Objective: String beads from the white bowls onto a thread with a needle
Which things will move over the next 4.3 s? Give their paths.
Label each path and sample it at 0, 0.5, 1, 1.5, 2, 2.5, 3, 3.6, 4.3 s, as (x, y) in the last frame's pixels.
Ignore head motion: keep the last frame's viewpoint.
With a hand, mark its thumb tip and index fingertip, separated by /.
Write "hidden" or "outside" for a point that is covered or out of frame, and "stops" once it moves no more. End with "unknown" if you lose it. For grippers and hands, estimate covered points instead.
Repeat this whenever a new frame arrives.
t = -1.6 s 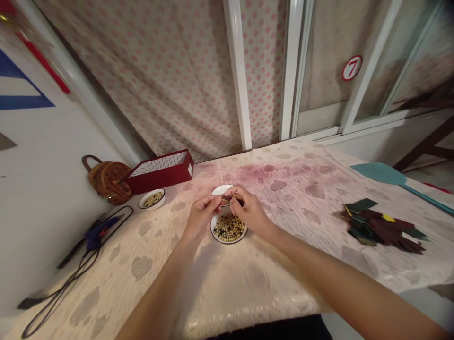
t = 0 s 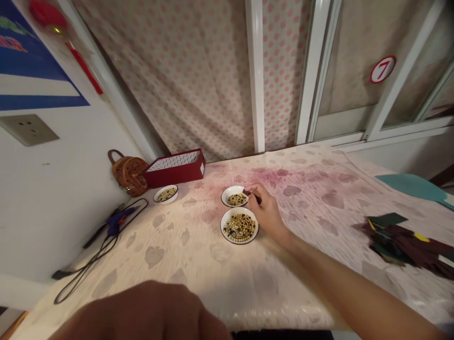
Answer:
dark brown folded ribbon with needle and thread: (249, 194) (251, 192) (250, 191) (243, 195) (238, 201) (240, 200) (248, 192) (247, 193) (240, 203)
right hand: (252, 196)/(247, 192) (254, 194)/(249, 190) (254, 194)/(248, 190) (247, 199)/(241, 192) (242, 203)/(236, 199) (245, 202)/(238, 197) (252, 196)/(247, 191) (251, 197)/(245, 192) (245, 205)/(237, 202)

